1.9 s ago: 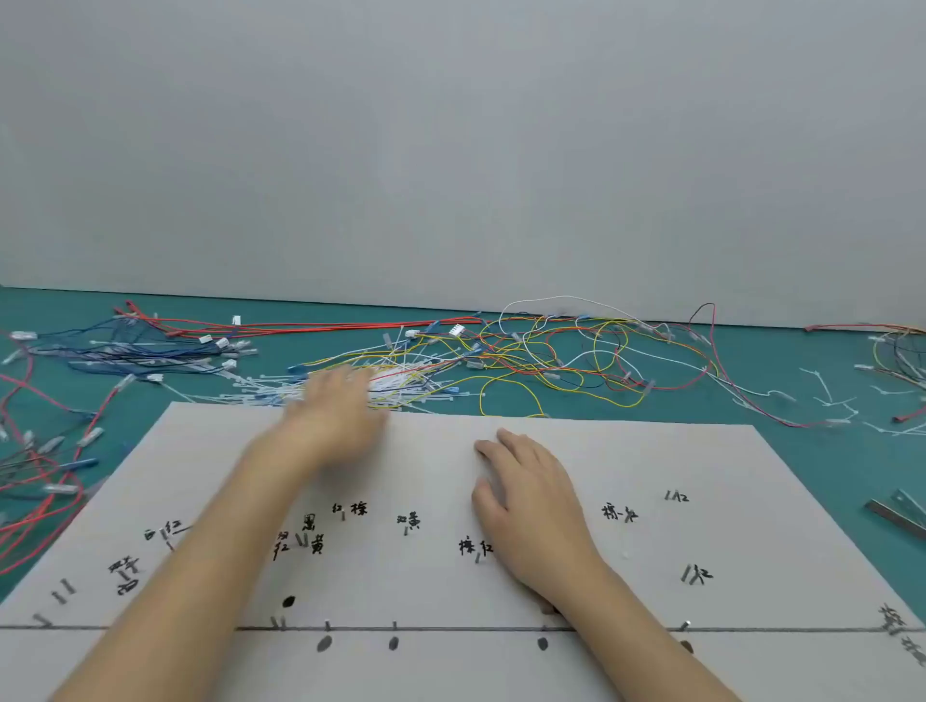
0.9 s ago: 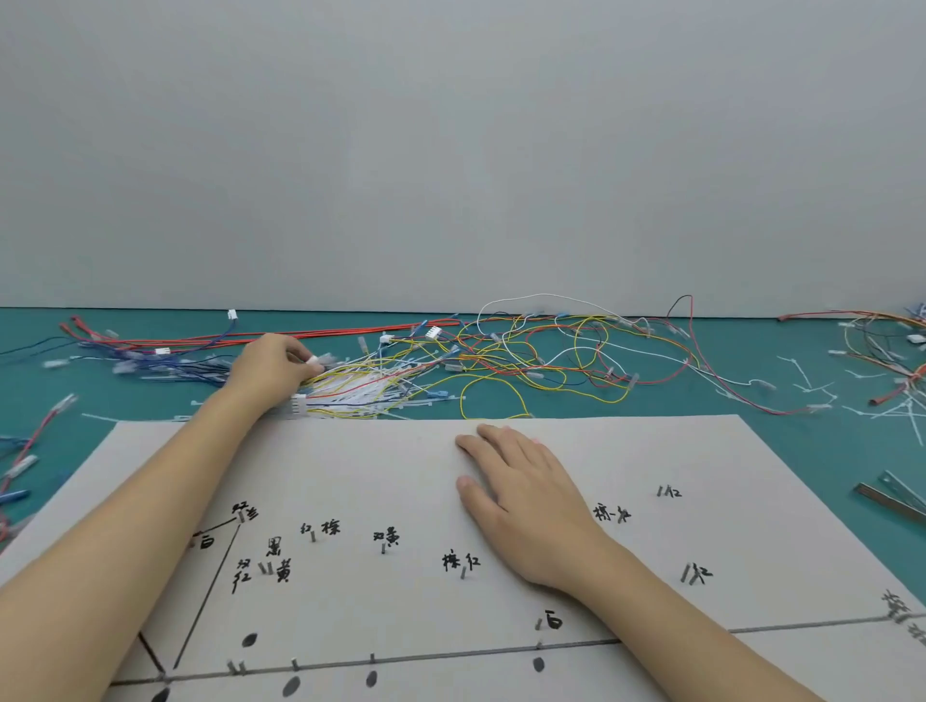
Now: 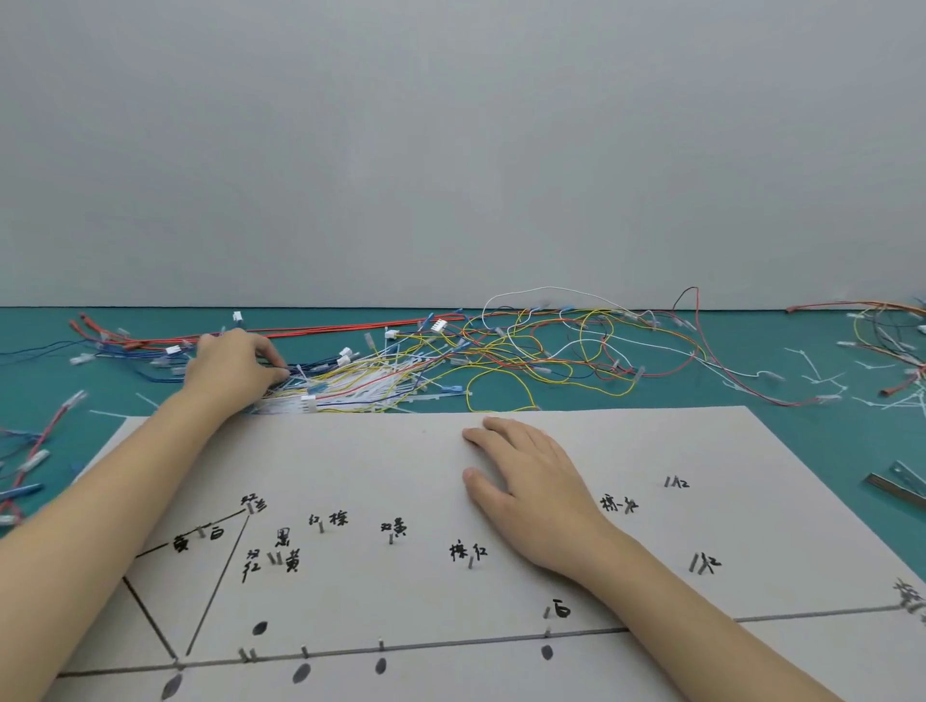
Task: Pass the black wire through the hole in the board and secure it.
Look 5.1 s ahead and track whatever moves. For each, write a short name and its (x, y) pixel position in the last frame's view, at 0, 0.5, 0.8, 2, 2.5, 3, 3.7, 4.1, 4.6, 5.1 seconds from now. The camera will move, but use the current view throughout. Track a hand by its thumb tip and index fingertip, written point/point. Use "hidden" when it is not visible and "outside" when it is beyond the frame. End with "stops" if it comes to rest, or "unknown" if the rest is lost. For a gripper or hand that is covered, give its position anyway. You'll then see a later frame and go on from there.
black wire with clear terminals: hidden hidden hidden (308, 327) (287, 285) (259, 228) (217, 510) (195, 526) (164, 548) (129, 573)
white marked wiring board: (451, 625) (451, 625) (451, 625) (451, 625) (451, 625) (451, 625) (451, 625) (452, 624) (453, 624) (526, 563)
left hand: (290, 371)/(284, 372) (279, 338)/(278, 346) (262, 363)/(248, 333) (329, 300)/(328, 308) unknown
right hand: (469, 460)/(461, 420) (468, 460)/(461, 420) (467, 462)/(462, 420) (481, 453)/(469, 430) (481, 456)/(464, 448) (489, 442)/(469, 442) (583, 469)/(607, 481) (620, 479)/(648, 507) (618, 492)/(660, 509) (665, 454)/(704, 471)

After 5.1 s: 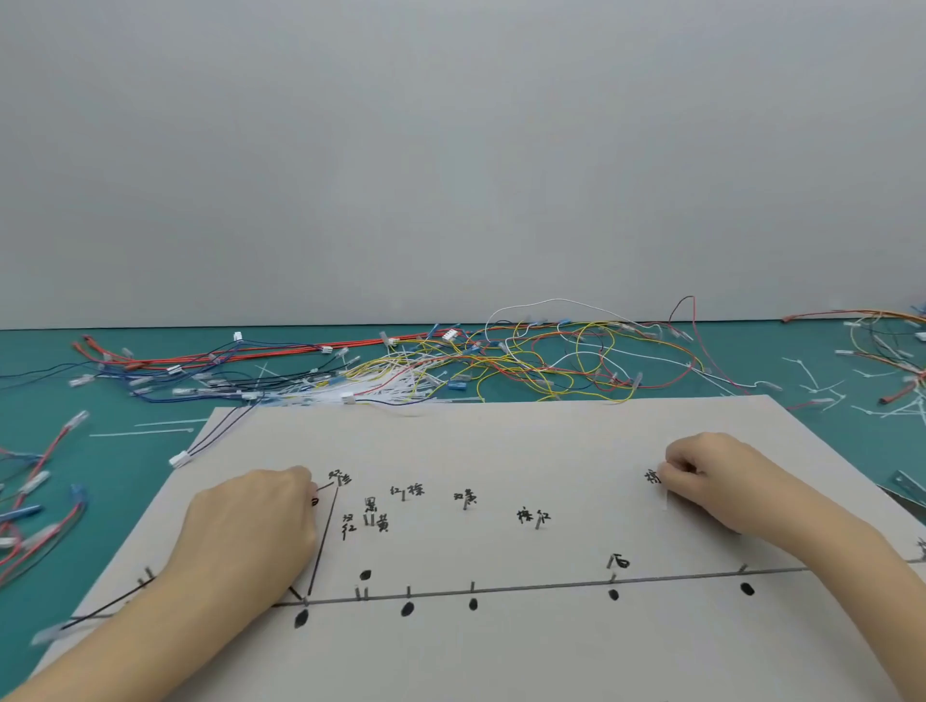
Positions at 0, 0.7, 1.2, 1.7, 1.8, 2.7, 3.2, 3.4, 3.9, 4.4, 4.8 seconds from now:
black wire with clear terminals: (127, 595) (136, 563) (392, 541) (406, 548) (398, 564) (365, 581) (364, 590) (364, 591) (370, 591) (368, 605) (368, 614)
white marked wiring board: (524, 579) (529, 581) (510, 602) stops
left hand: (307, 472)/(286, 503) (316, 469)/(288, 501) (412, 360)/(463, 402) (404, 445)/(399, 442) (402, 468)/(394, 459) (394, 491)/(399, 503) (394, 493)/(396, 499) (396, 492)/(384, 499) (401, 494)/(384, 506) (400, 502)/(395, 514) (396, 519)/(393, 520)
right hand: (664, 466)/(702, 483) (664, 463)/(699, 479) (432, 455)/(417, 489) (391, 552)/(380, 557) (391, 570)/(383, 564) (363, 601)/(390, 632) (358, 608)/(372, 610) (361, 613)/(373, 613) (364, 619)/(374, 623) (359, 632)/(374, 630) (343, 624)/(361, 602)

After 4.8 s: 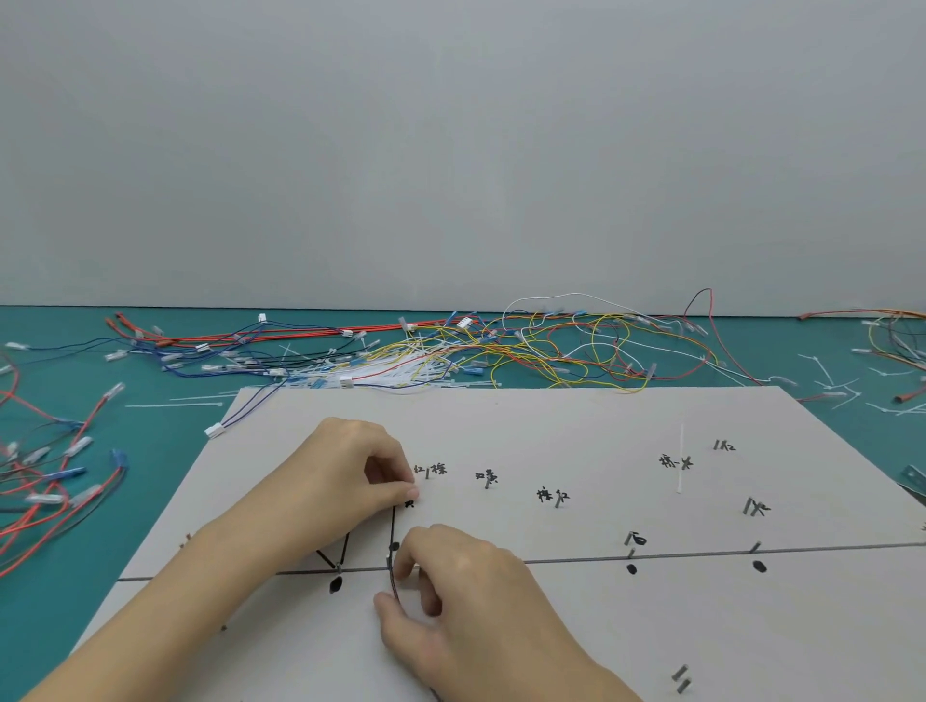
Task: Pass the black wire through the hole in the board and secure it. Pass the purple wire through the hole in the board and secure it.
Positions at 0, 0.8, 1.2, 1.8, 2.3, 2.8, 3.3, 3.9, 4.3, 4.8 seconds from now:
black wire with clear terminals: (392, 576) (398, 593) (396, 593) (397, 593) (399, 588) (394, 564) (403, 561) (403, 570) stops
purple double wire with white connector: (266, 392) (266, 392) (266, 392) (266, 392) (266, 392) (266, 392) (266, 392) (266, 392) (252, 369) (305, 251)
left hand: (416, 492)/(414, 492) (413, 497)/(406, 498) (410, 494)/(402, 501) (411, 484)/(403, 493) (410, 477)/(401, 487) (402, 461)/(397, 470) (408, 459)/(401, 467) (263, 386)/(244, 383) (232, 374)/(237, 383) (218, 275)/(235, 273)
right hand: (371, 582)/(386, 564) (403, 546)/(407, 548) (582, 490)/(608, 497) (623, 519)/(609, 499) (617, 519)/(609, 497) (604, 498)/(596, 483) (613, 496)/(612, 483) (608, 479)/(607, 479) (602, 493)/(601, 497) (607, 484)/(603, 484)

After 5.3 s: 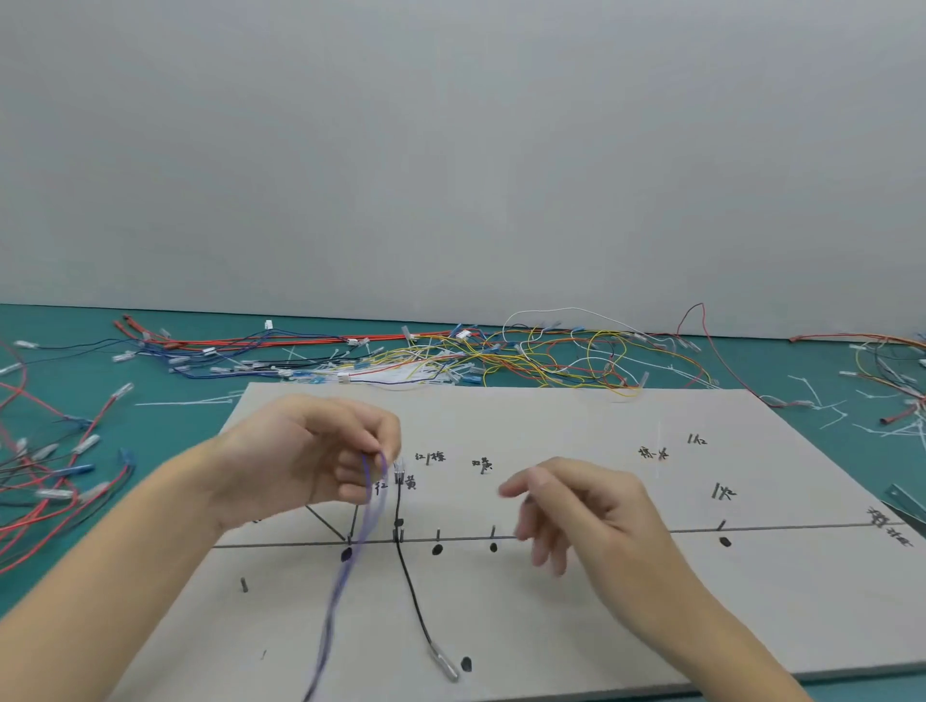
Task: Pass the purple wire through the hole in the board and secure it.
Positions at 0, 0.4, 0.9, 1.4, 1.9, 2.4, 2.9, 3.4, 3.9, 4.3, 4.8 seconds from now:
purple double wire with white connector: (342, 582) (413, 594) (416, 599) (292, 554) (335, 565) (349, 453) (341, 499) stops
left hand: (370, 462)/(374, 471) (421, 438)/(425, 394) (440, 419)/(446, 418) (417, 424)/(453, 425) (424, 426)/(445, 454) (342, 439)/(360, 451) (333, 499)/(338, 515) (333, 505)/(331, 531) (335, 506)/(333, 531) stops
right hand: (524, 473)/(499, 499) (410, 470)/(390, 493) (419, 473)/(396, 490) (458, 422)/(443, 404) (434, 408)/(415, 418) (426, 402)/(416, 414) (372, 419)/(371, 434) stops

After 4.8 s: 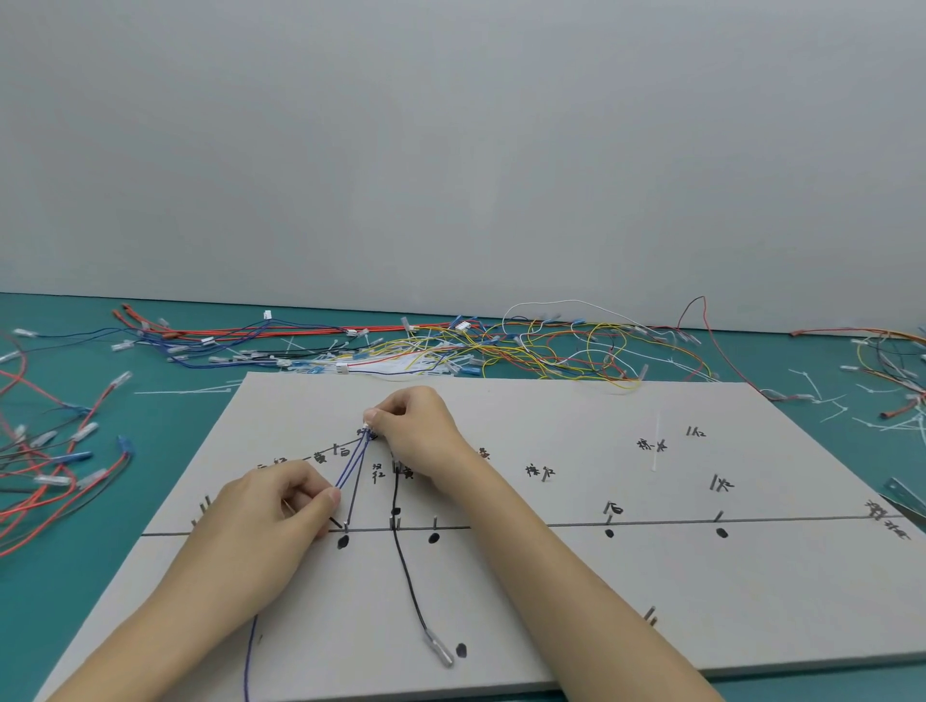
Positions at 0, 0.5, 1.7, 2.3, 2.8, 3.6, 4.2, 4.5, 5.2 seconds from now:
purple double wire with white connector: (339, 486) (338, 492) (350, 525) (333, 527) stops
left hand: (332, 490)/(333, 514) (337, 501)/(348, 506) (337, 555)/(350, 552) (233, 485)/(243, 469) (251, 486)/(246, 499) (264, 489)/(269, 485) (267, 490)/(274, 493) (278, 475)/(279, 472) (318, 363)/(315, 359)
right hand: (364, 409)/(364, 428) (371, 422)/(370, 426) (372, 413)/(365, 424) (372, 415)/(364, 426) (372, 414)/(364, 426) (383, 411)/(364, 424) (430, 401)/(408, 399) (440, 419)/(424, 421) (466, 451)/(426, 442)

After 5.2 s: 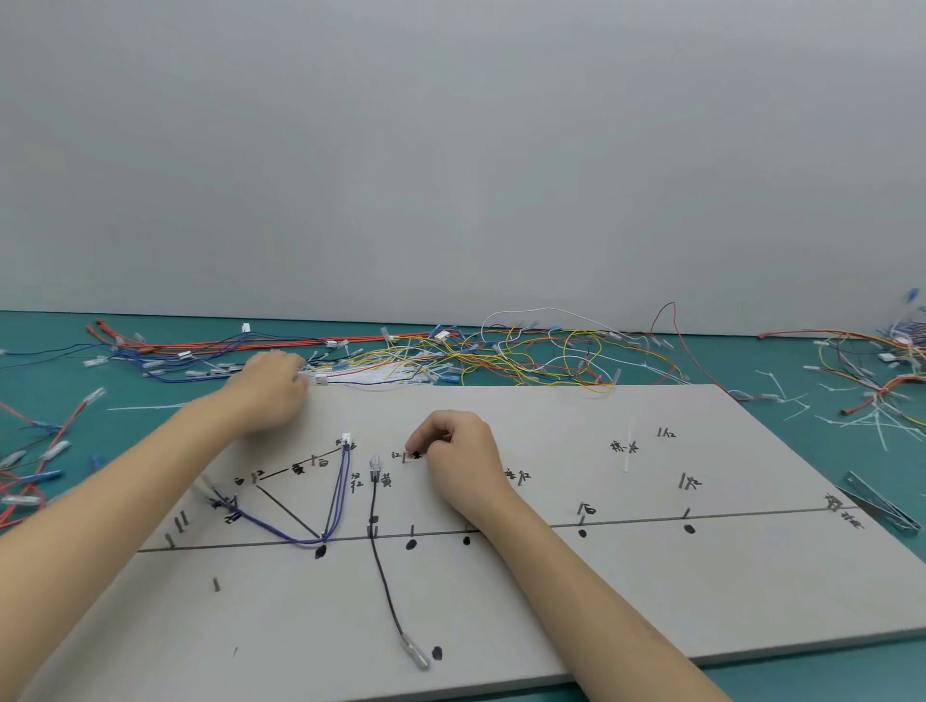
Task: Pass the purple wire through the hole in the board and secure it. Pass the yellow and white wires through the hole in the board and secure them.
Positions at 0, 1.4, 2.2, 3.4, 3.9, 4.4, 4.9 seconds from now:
yellow and white wires: hidden hidden (357, 358) (355, 262) (335, 311) (436, 416) (370, 307)
left hand: (297, 375)/(295, 371) (251, 374)/(253, 369) (333, 362)/(338, 354) (286, 266)/(303, 255) (329, 256)/(332, 270) (480, 344)/(438, 374) (455, 363)/(435, 371)
right hand: (444, 458)/(405, 450) (439, 446)/(408, 454) (439, 444)/(408, 453) (436, 438)/(408, 452) (429, 434)/(406, 443) (421, 425)/(421, 404) (425, 424)/(421, 412)

